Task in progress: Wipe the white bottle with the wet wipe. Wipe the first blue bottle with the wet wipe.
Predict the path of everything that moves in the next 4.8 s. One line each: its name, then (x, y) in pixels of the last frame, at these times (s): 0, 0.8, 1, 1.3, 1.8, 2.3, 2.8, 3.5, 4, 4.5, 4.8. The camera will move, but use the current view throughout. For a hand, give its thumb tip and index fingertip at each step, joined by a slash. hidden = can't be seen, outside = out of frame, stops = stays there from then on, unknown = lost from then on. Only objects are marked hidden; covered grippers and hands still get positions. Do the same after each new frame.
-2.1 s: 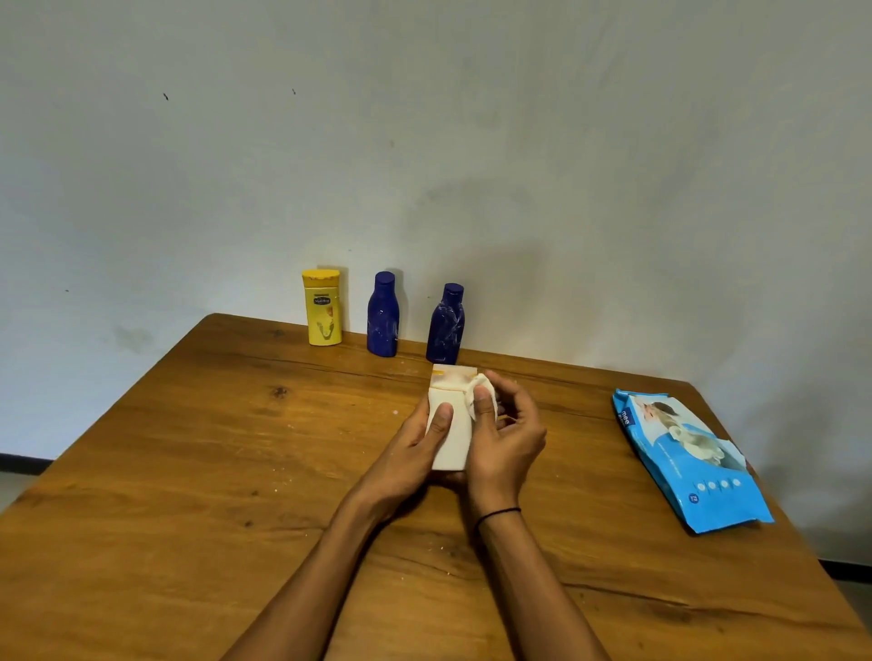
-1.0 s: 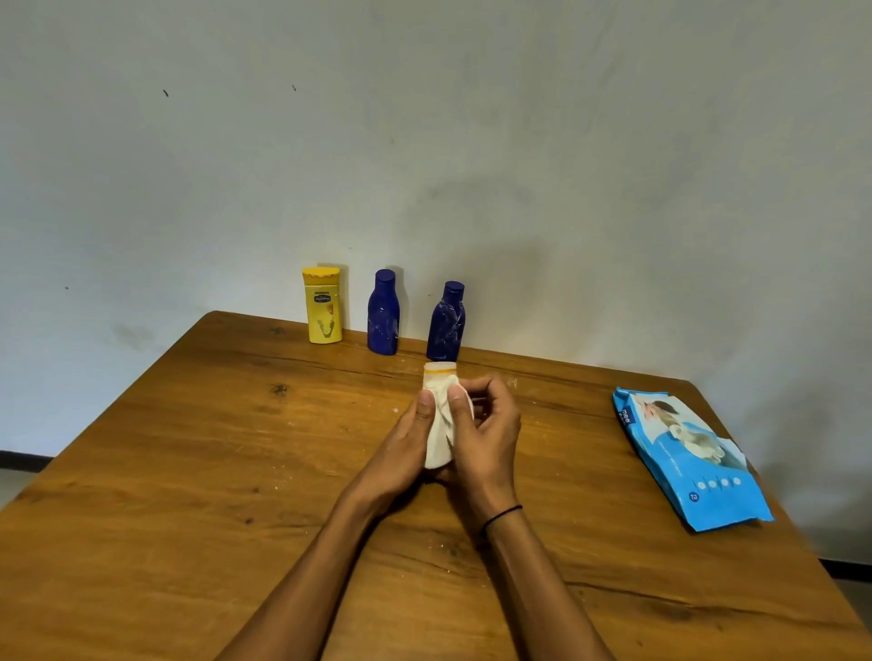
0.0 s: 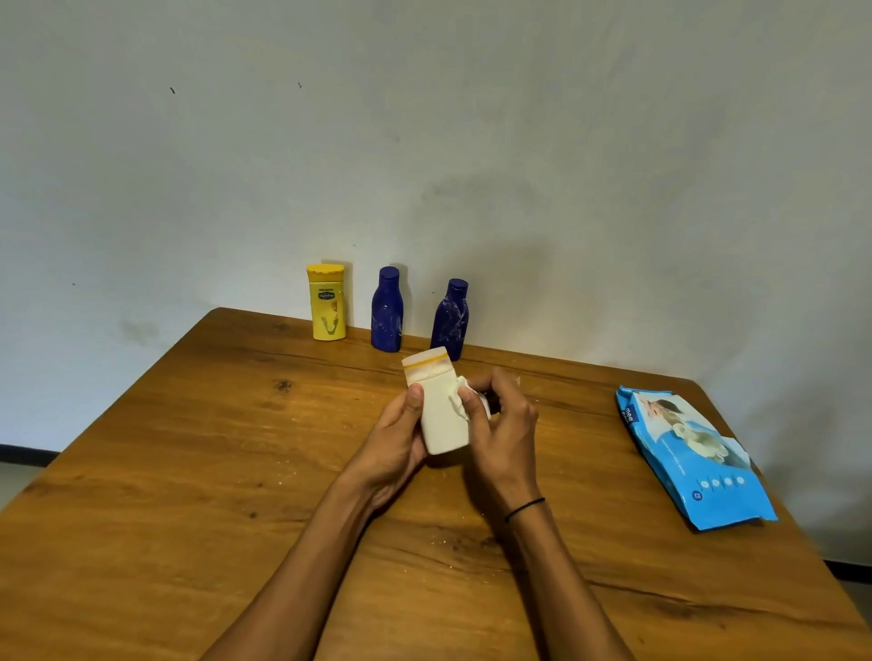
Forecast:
white bottle: (437, 401) (413, 377) (429, 374) (440, 382) (473, 349) (532, 333) (537, 341) stops
white wet wipe: (467, 399) (451, 423) (471, 417) (492, 404) (486, 416) (506, 409) (508, 409) (508, 408) (504, 406) (502, 400) (475, 404)
blue bottle: (451, 320) (451, 320) (451, 320) (451, 320) (451, 320) (451, 320) (451, 320) (451, 320) (455, 321) (448, 372) (437, 439)
left hand: (420, 389)/(440, 383) (387, 377)/(394, 365) (409, 380)/(400, 358) (426, 388)/(416, 363) (465, 332)/(458, 326) (523, 327)/(524, 316) (527, 348)/(525, 328) (497, 277)/(499, 270) (461, 299)/(458, 275) (445, 319)/(442, 310) (428, 380)/(429, 373)
right hand: (464, 386)/(468, 390) (452, 409)/(456, 406) (470, 400)/(477, 395) (497, 396)/(503, 389) (496, 401)/(499, 401) (522, 401)/(531, 389) (523, 403)/(532, 394) (520, 399)/(529, 390) (519, 399)/(526, 390) (509, 395)/(518, 381) (481, 398)/(483, 384)

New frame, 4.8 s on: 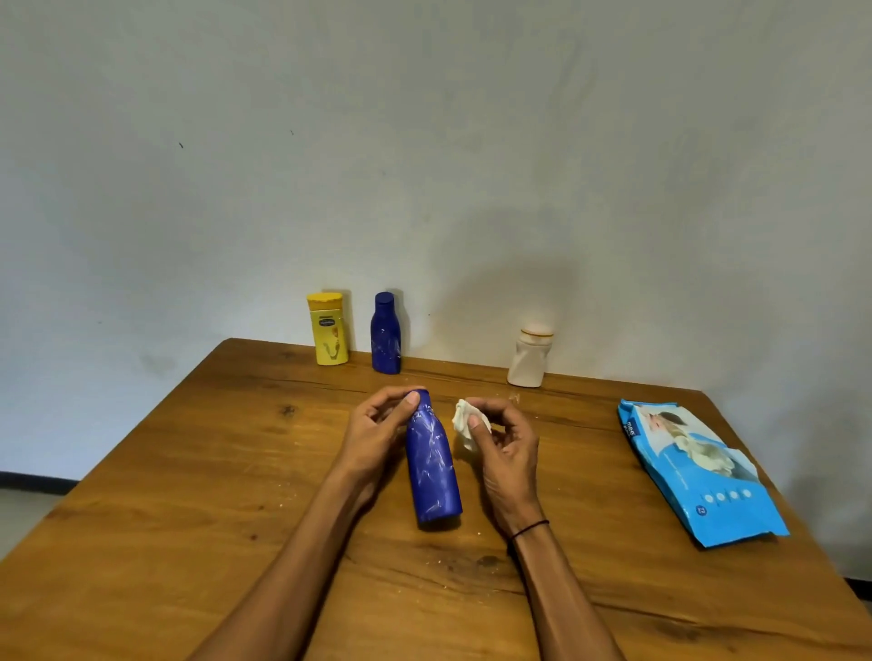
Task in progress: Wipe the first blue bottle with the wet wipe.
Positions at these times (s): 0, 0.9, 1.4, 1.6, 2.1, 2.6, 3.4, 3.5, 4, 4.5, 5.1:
white wet wipe: (467, 423) (447, 422) (441, 433) (436, 436) (438, 425) (432, 431) (455, 408) (438, 418) (457, 407) (478, 420) (474, 416)
blue bottle: (431, 458) (446, 476) (436, 467) (438, 470) (452, 467) (443, 450) (447, 433) (435, 423) (443, 425) stops
left hand: (420, 401)/(423, 393) (431, 411)/(437, 402) (424, 405)/(425, 394) (425, 407)/(425, 398) (428, 412)/(417, 416) (425, 413)/(407, 412) (425, 412)/(410, 407) (415, 405)/(402, 402) stops
right hand: (473, 416)/(474, 402) (456, 418)/(445, 407) (445, 428)/(443, 416) (440, 431)/(439, 424) (448, 421)/(441, 415) (438, 433)/(437, 425) (465, 411)/(462, 407) (449, 422)/(445, 417) (463, 414)/(464, 408) (472, 421)/(476, 415) (472, 415)/(474, 410)

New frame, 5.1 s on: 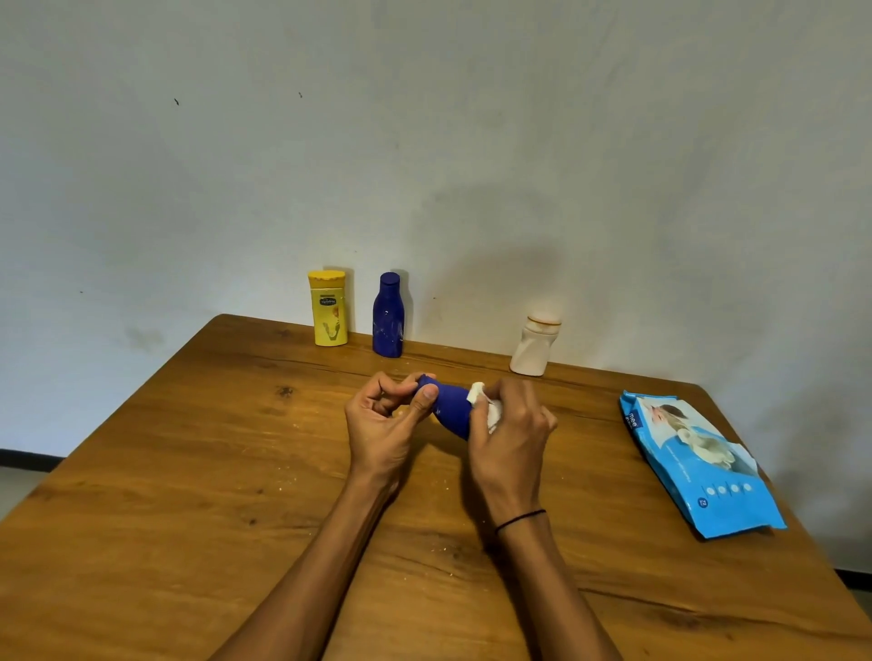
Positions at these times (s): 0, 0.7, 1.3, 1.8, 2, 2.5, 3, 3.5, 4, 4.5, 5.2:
white wet wipe: (484, 403) (503, 409) (539, 388) (467, 391) (515, 380) (470, 394) (457, 398) (507, 383) (526, 377) (549, 395) (534, 385)
blue bottle: (455, 408) (454, 395) (482, 406) (485, 387) (483, 399) (484, 381) (485, 390) (480, 400) (479, 391) stops
left hand: (428, 392)/(412, 387) (408, 385)/(395, 358) (452, 422)/(456, 395) (452, 409)/(456, 390) (456, 413)/(460, 395) (447, 404)/(450, 389) (457, 416)/(456, 385) (456, 412)/(453, 382) (443, 401)/(446, 375) (442, 403)/(444, 374) (441, 397)/(446, 376)
right hand: (481, 402)/(484, 397) (503, 398)/(513, 396) (531, 382)/(539, 379) (475, 402)/(477, 387) (523, 397)/(527, 382) (479, 406)/(477, 393) (469, 405)/(463, 389) (512, 400)/(513, 377) (536, 394)/(539, 372) (548, 383)/(549, 377) (538, 380)/(542, 364)

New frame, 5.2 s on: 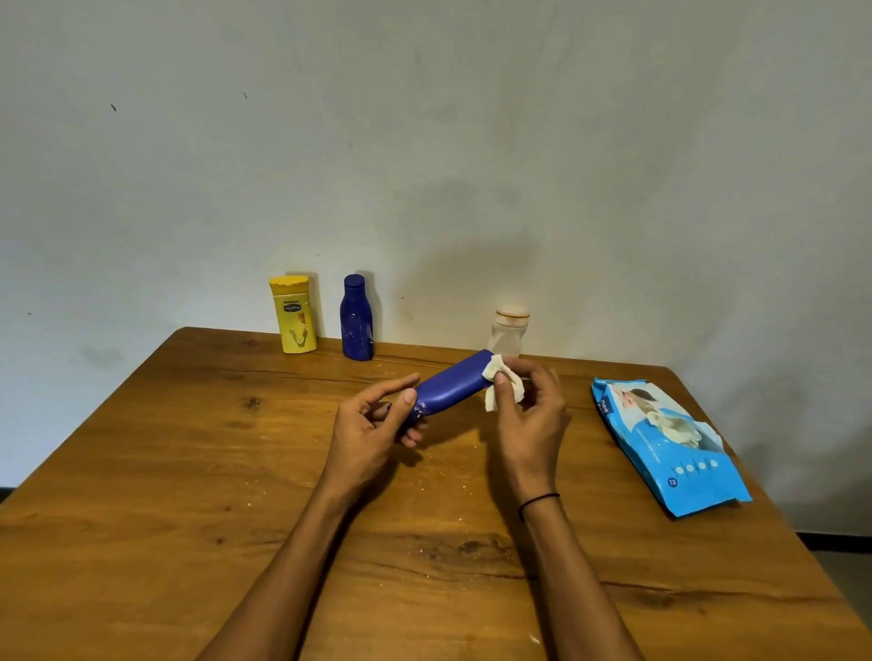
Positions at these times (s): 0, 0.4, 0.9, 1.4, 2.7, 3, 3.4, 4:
white wet wipe: (501, 379) (464, 378) (431, 386) (433, 403) (430, 401) (483, 387) (423, 405) (482, 386)
blue bottle: (444, 387) (448, 384) (443, 377) (447, 388) (460, 383) (459, 403) (450, 378) (457, 399)
left hand: (409, 397)/(413, 376) (430, 415)/(430, 372) (405, 395)/(413, 370) (417, 405)/(425, 375) (420, 410)/(432, 399) (423, 417)/(439, 403) (410, 399)/(432, 400) (423, 407)/(441, 423)
right hand: (505, 374)/(508, 358) (476, 397)/(469, 364) (450, 432)/(436, 373) (435, 427)/(436, 380) (427, 428)/(435, 383) (494, 407)/(495, 367) (438, 426)/(430, 384) (490, 403)/(492, 368)

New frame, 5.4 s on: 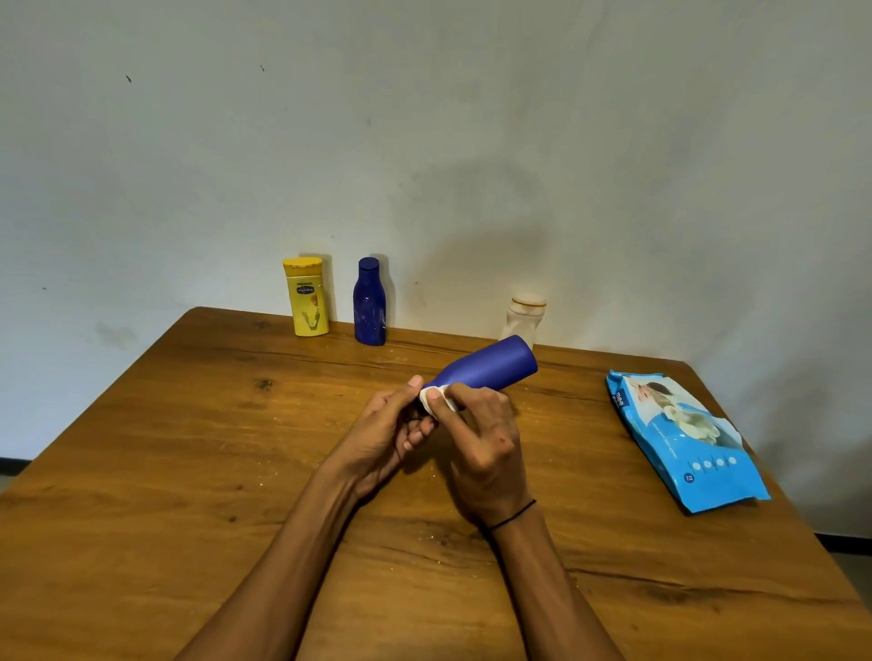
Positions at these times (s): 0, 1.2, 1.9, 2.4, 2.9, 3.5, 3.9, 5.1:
white wet wipe: (435, 399) (465, 384) (522, 376) (449, 392) (445, 395) (495, 379) (480, 384) (454, 395)
blue bottle: (476, 373) (456, 368) (464, 388) (456, 384) (456, 377) (463, 393) (460, 401) (450, 385)
left hand: (424, 379)/(443, 400) (416, 371)/(437, 399) (435, 390)/(449, 377) (409, 369)/(455, 387) (409, 369)/(451, 391) (440, 400)/(461, 411) (446, 405)/(464, 419) (427, 391)/(450, 409)
right hand: (441, 417)/(446, 382) (471, 408)/(464, 369) (519, 390)/(527, 356) (454, 417)/(444, 376) (453, 420)/(443, 381) (499, 395)/(502, 360) (488, 399)/(487, 370) (462, 403)/(461, 377)

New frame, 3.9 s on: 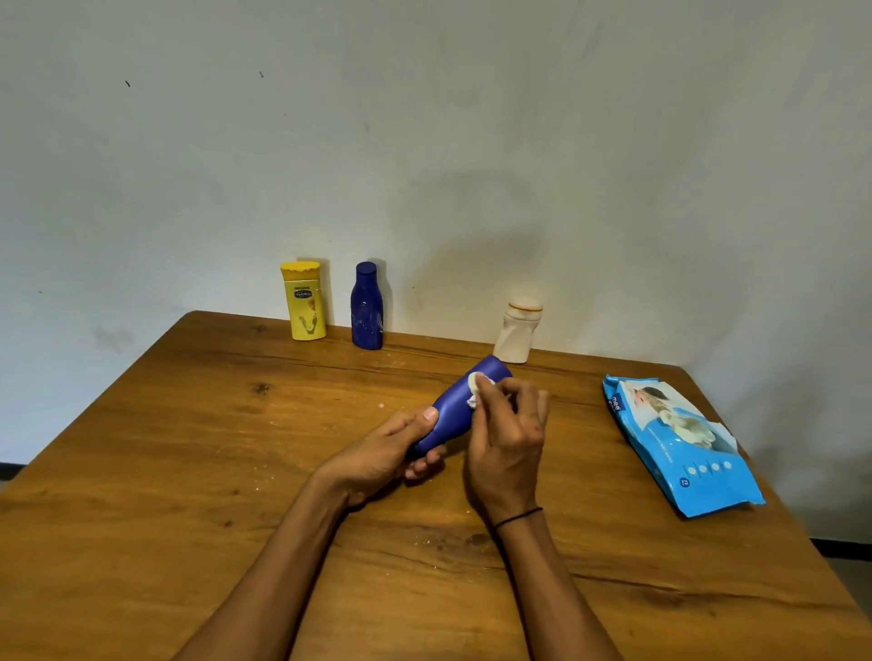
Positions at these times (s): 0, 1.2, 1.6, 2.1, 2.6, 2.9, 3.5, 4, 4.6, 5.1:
white wet wipe: (477, 388) (451, 399) (426, 410) (426, 418) (449, 401) (444, 400) (513, 382) (535, 390) (525, 383) (466, 383)
blue bottle: (456, 406) (447, 390) (442, 390) (443, 409) (472, 390) (477, 387) (466, 398) (467, 385) (458, 385) (471, 389)
left hand: (443, 410)/(461, 424) (424, 396)/(447, 413) (411, 392)/(444, 410) (394, 364)/(430, 432) (434, 397)/(437, 374) (434, 395)/(439, 379) (432, 400)/(435, 391) (426, 394)/(429, 379) (425, 388)/(419, 386) (442, 409)/(445, 378)
right hand: (485, 403)/(484, 375) (459, 407)/(458, 382) (435, 418)/(433, 381) (423, 434)/(430, 391) (463, 422)/(453, 363) (469, 416)/(466, 376) (520, 405)/(529, 371) (533, 403)/(538, 382) (521, 389)/(537, 384) (474, 415)/(467, 371)

